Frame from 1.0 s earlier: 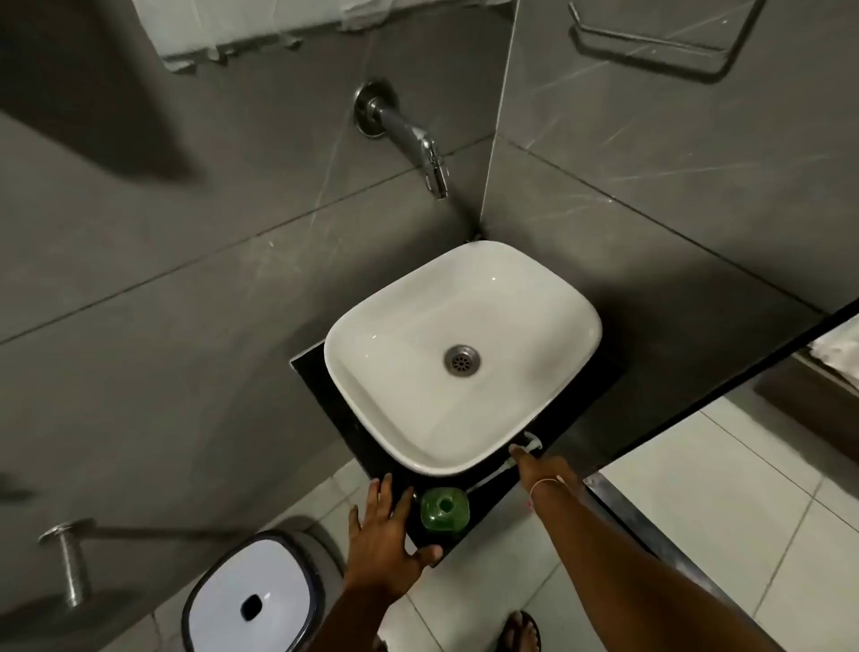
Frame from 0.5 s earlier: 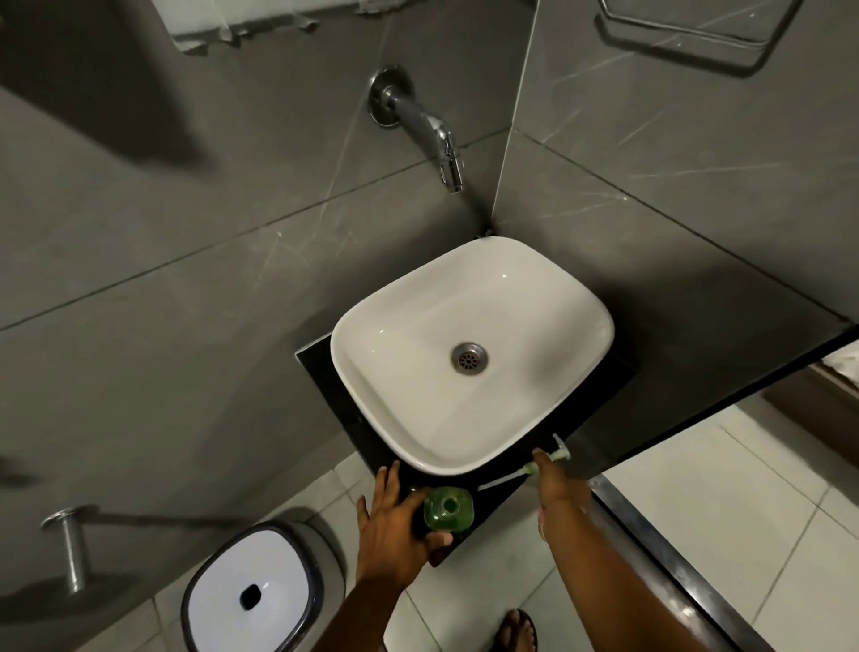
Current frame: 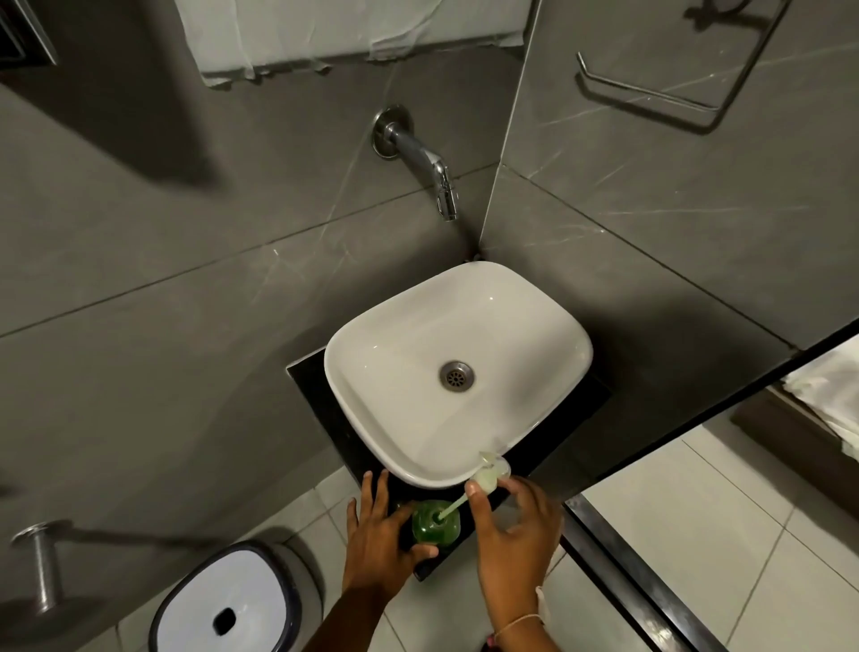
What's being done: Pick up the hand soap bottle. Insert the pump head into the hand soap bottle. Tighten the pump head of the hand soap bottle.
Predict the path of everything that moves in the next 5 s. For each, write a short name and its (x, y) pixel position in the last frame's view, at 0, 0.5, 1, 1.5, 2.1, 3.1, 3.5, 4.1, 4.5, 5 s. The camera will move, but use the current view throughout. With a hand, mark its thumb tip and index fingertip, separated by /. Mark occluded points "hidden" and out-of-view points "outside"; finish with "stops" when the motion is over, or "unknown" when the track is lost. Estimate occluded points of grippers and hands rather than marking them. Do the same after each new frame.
white soap pump head: (487, 475) (437, 510) (441, 509) (443, 518) (435, 511) (439, 510) (439, 510) (442, 512) stops
left hand: (438, 549)/(420, 498) (430, 544)/(417, 497) (425, 541)/(417, 500) (422, 541)/(417, 501) (435, 545)/(417, 497) (425, 541)/(415, 497) (438, 543)/(417, 497) (432, 544)/(417, 499) stops
right hand: (467, 487)/(490, 483) (418, 533)/(445, 524) (408, 523)/(447, 520) (405, 529)/(439, 505) (416, 527)/(438, 503) (409, 526)/(440, 514) (421, 527)/(436, 507) (421, 525)/(439, 500) (420, 531)/(438, 509) (423, 535)/(442, 503)

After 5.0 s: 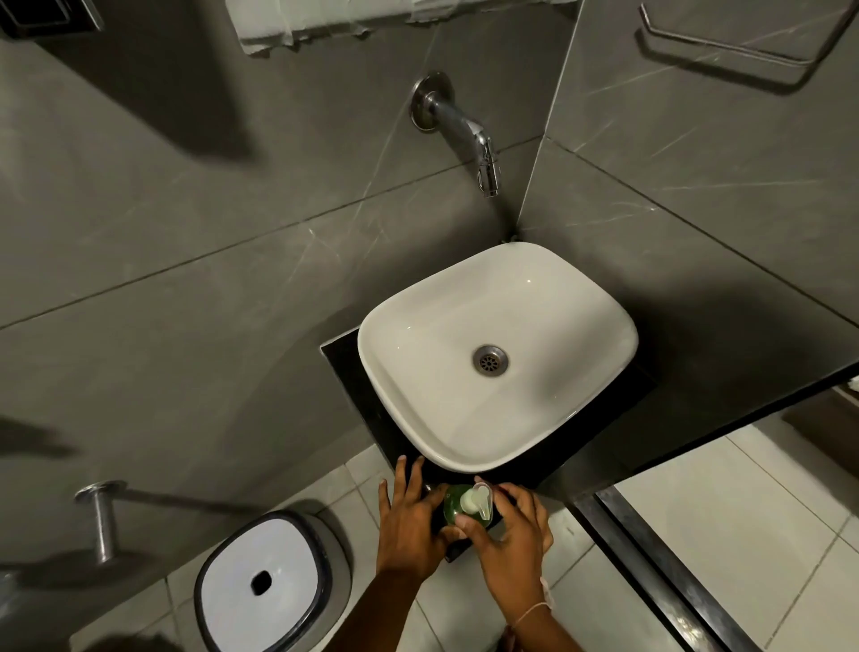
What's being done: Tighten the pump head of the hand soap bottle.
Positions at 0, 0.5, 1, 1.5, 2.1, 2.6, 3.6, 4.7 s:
right hand: (454, 518)/(474, 488) (445, 514)/(476, 496) (462, 512)/(477, 478) (457, 515)/(472, 491) (456, 516)/(472, 493) (453, 518)/(466, 484) (439, 506)/(475, 498) (448, 514)/(478, 503)

